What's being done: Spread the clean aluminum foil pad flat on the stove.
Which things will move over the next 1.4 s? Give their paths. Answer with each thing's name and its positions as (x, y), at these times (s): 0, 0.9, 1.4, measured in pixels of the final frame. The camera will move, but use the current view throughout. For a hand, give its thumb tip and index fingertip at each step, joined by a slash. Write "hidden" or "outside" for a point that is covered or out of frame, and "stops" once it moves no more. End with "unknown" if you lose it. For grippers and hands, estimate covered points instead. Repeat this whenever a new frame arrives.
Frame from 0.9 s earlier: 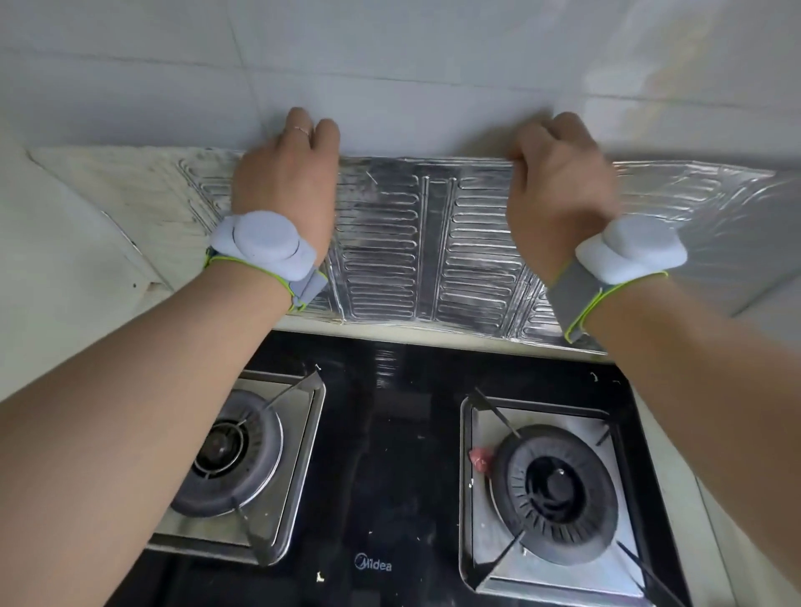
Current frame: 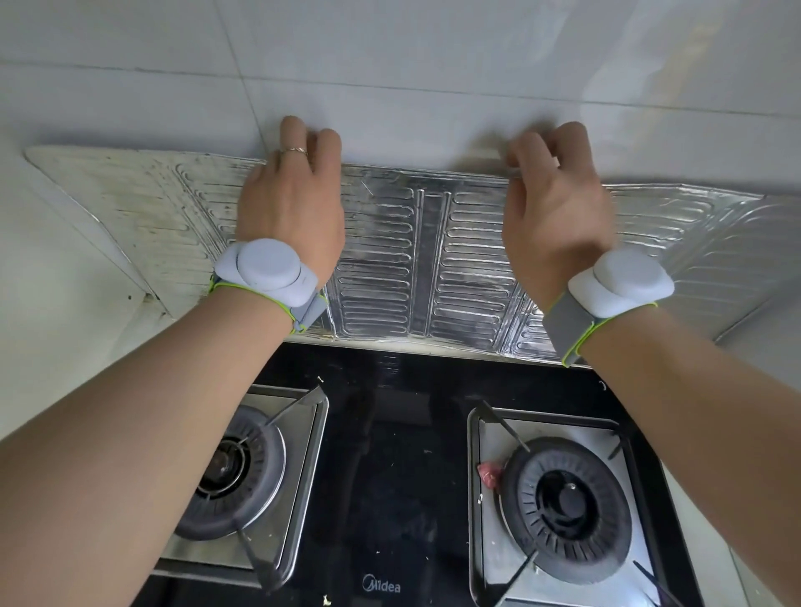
left hand: (307, 195)/(312, 151) (319, 196)/(326, 161) (348, 217)/(346, 172)
right hand: (536, 187)/(520, 164) (525, 198)/(518, 173) (519, 211)/(515, 181)

